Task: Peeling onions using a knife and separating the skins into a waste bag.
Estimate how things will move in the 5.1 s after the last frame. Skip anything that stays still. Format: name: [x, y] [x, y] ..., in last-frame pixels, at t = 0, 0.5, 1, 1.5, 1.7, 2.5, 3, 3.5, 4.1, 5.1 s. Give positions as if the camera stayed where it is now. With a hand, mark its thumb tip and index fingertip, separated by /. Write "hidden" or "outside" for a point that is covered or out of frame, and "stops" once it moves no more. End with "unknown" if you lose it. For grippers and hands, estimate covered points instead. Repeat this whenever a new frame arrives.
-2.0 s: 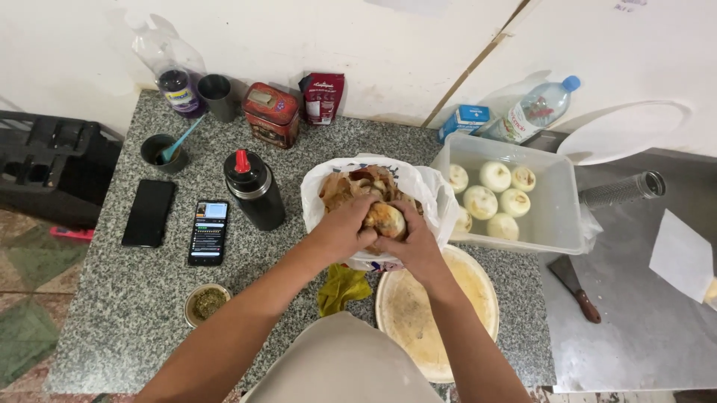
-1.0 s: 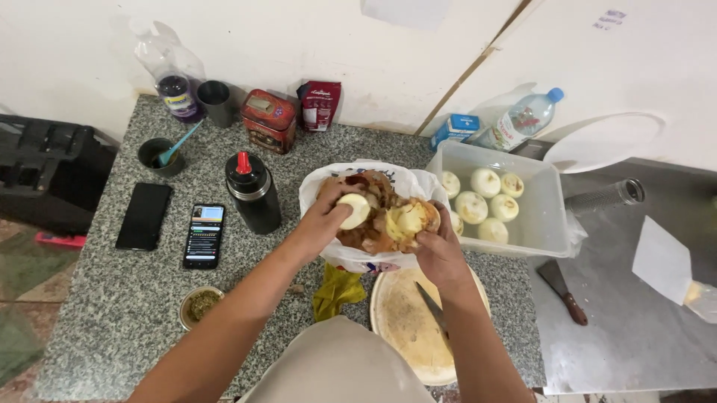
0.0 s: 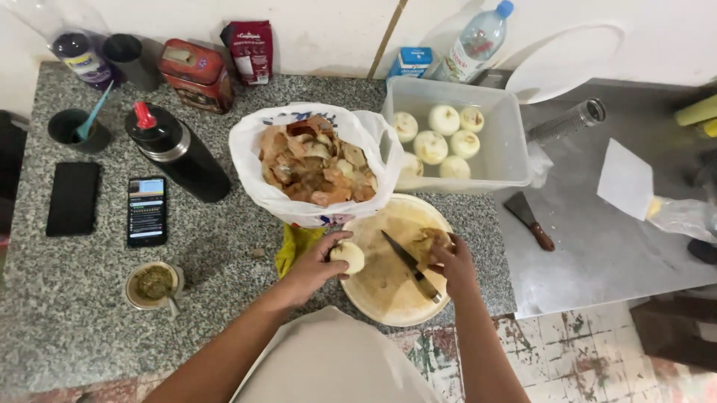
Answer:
small peeled white onion: [347, 257] [359, 253] [361, 259] [367, 262] stops
kitchen knife with wooden handle: [410, 265] [410, 265] [406, 260] [398, 270] [398, 271] [393, 278] stops
left hand: [344, 261]/[344, 232] [369, 251]/[354, 246] [361, 259]/[351, 244] [368, 275]/[362, 254] [366, 275]/[360, 252] [368, 272]/[361, 250] [367, 273]/[368, 260] [362, 273]/[355, 263] [361, 280]/[359, 279] [304, 179]/[298, 181]
right hand: [432, 244]/[448, 233] [443, 243]/[451, 229] [412, 296]/[412, 264] [405, 293]/[400, 269] [406, 291]/[398, 270] [403, 295]/[395, 283] stops

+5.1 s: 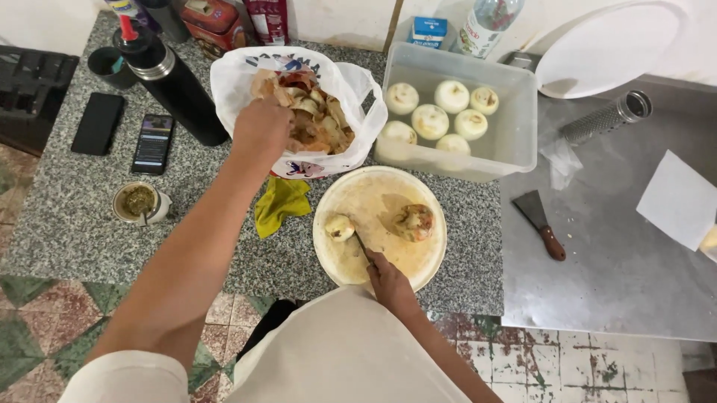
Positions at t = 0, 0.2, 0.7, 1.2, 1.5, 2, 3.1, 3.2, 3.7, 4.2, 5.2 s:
small peeled white onion: [338, 228] [338, 228] [338, 228] [342, 228] [327, 220] [325, 223] [340, 234] [340, 234] [338, 232] [340, 231] [332, 223]
kitchen knife with wooden handle: [362, 249] [364, 248] [364, 249] [363, 248] [359, 246] [374, 256] [368, 252] [364, 250] [357, 244] stops
left hand: [287, 127]/[282, 129] [282, 128]/[293, 99] [276, 114]/[292, 85] [343, 244]/[341, 216] [331, 242]/[332, 208] [319, 226]/[321, 205] [341, 245]/[339, 220] [339, 245]/[338, 222] [339, 239]/[340, 224] [343, 242]/[341, 223] [342, 232]/[333, 211]
right hand: [369, 269]/[367, 253] [368, 269]/[367, 254] [370, 269]/[368, 253] [369, 269]/[368, 253] [372, 277]/[368, 256] [381, 286]/[382, 263] [378, 279]/[376, 257] [373, 276]/[370, 255] [361, 267]/[358, 251] [358, 261]/[356, 247] [363, 275]/[363, 264]

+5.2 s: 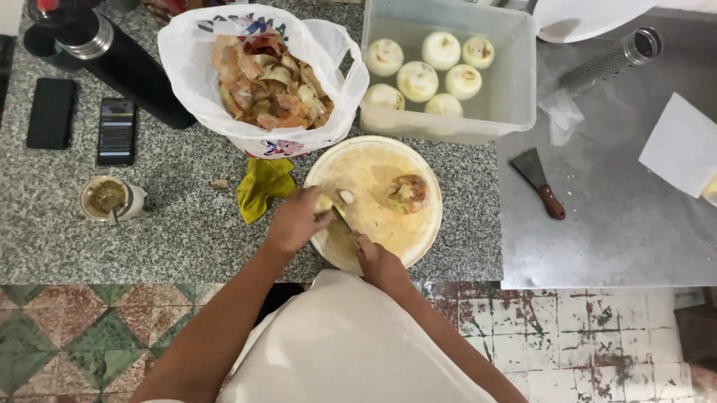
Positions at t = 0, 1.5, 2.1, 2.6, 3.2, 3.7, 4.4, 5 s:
small peeled white onion: [322, 205] [310, 213] [311, 207] [317, 209] [325, 213] [334, 226] [281, 186] [246, 128]
kitchen knife with wooden handle: [347, 226] [381, 253] [374, 252] [373, 252] [373, 222] hidden hidden hidden
left hand: [332, 213]/[322, 192] [278, 116]/[295, 89] [312, 218]/[318, 212] [300, 226]/[331, 212] [329, 223]/[327, 198] [331, 214]/[333, 203] [274, 180]/[282, 169] [242, 132]/[247, 127]
right hand: [358, 256]/[358, 244] [398, 287]/[396, 263] [389, 286]/[387, 261] [390, 286]/[388, 263] [367, 260]/[372, 225] [336, 244]/[340, 206] [306, 201]/[308, 171] [302, 127]/[300, 113]

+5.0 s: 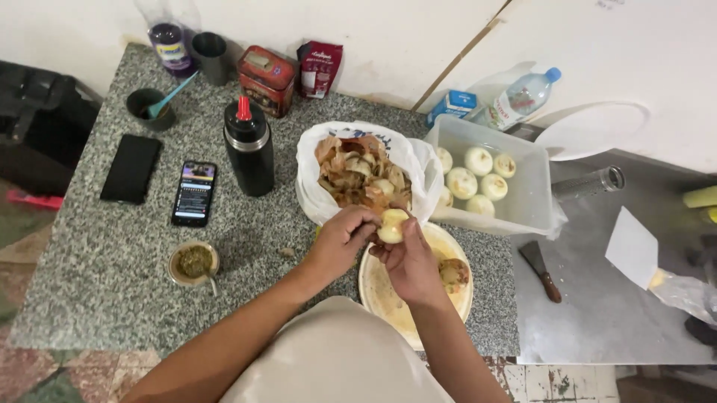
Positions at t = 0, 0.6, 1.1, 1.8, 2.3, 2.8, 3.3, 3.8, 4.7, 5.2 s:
small peeled white onion: [392, 226] [395, 198] [385, 196] [391, 198] [386, 208] [395, 215] [384, 220] [374, 226] [378, 243] [374, 246]
kitchen knife with wooden handle: hidden hidden hidden hidden hidden hidden hidden [413, 291] [407, 256] [395, 247]
left hand: [375, 224]/[378, 220] [387, 205]/[387, 188] [376, 196]/[368, 199] [372, 184]/[383, 178] [372, 185]/[369, 177] [357, 168]/[356, 174] [376, 241]/[373, 202] [369, 251]/[374, 215] [378, 266]/[384, 232] [375, 268]/[381, 232]
right hand: [411, 221]/[398, 205] [399, 199]/[402, 193] [379, 209]/[401, 197] [415, 201]/[395, 190] [408, 206]/[386, 198] [418, 218]/[389, 217] [407, 229]/[398, 222] [413, 309]/[421, 285] [387, 276]/[403, 273] [387, 260]/[401, 263]

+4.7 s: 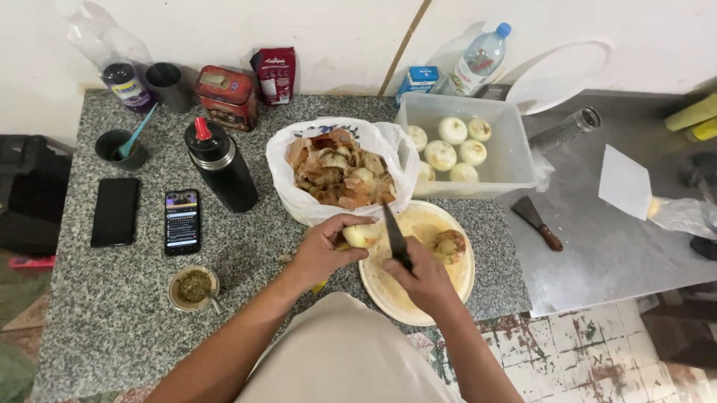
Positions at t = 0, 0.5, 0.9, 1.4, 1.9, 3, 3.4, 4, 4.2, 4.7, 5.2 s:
small peeled white onion: [362, 234] [360, 238] [363, 240] [358, 233] [338, 216] [326, 210] [323, 209] [320, 200] stops
kitchen knife with wooden handle: [398, 241] [383, 234] [387, 236] [385, 232] [381, 187] [346, 197] [341, 202] [339, 191] stops
left hand: [370, 256]/[369, 222] [367, 259]/[366, 223] [371, 260]/[371, 224] [370, 246]/[365, 214] [346, 226]/[337, 196] [337, 226]/[328, 194] [337, 222]/[326, 195] [331, 213]/[318, 184] [331, 214]/[319, 187] [336, 213]/[325, 185] [308, 179]/[326, 177]
right hand: [382, 264]/[397, 258] [377, 248]/[393, 248] [380, 250]/[397, 251] [380, 239]/[393, 251] [376, 206]/[383, 214] [338, 215]/[362, 220] [336, 211]/[356, 225] [333, 211]/[351, 204] [335, 210]/[351, 195] [334, 206]/[352, 218] [333, 199]/[335, 204]

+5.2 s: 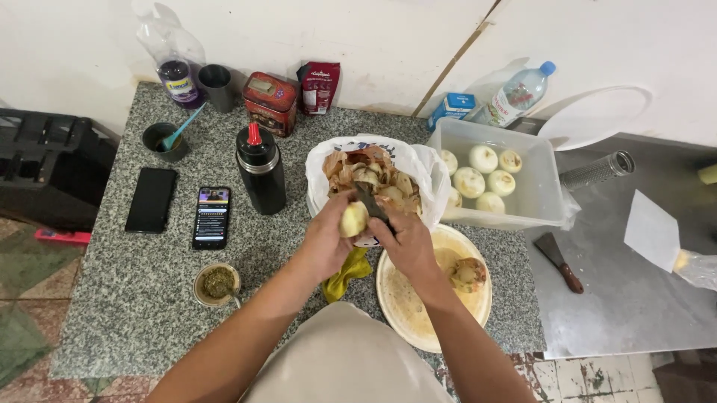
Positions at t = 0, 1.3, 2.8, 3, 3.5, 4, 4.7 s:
small peeled white onion: [354, 219] [348, 223] [345, 220] [346, 224] [362, 244] [364, 265] [365, 254]
kitchen knife with wooden handle: [374, 209] [353, 222] [360, 212] [378, 211] [376, 231] [384, 255] [394, 256]
left hand: [345, 195]/[362, 195] [337, 191]/[348, 198] [327, 205]/[344, 197] [326, 207]/[343, 205] [371, 251]/[366, 221] [350, 262]/[362, 244] [348, 252]/[351, 238]
right hand: [368, 218]/[368, 222] [345, 240]/[374, 238] [359, 234]/[354, 243] [352, 247]/[371, 220] [351, 256]/[366, 234] [357, 277]/[369, 244] [371, 268]/[378, 244]

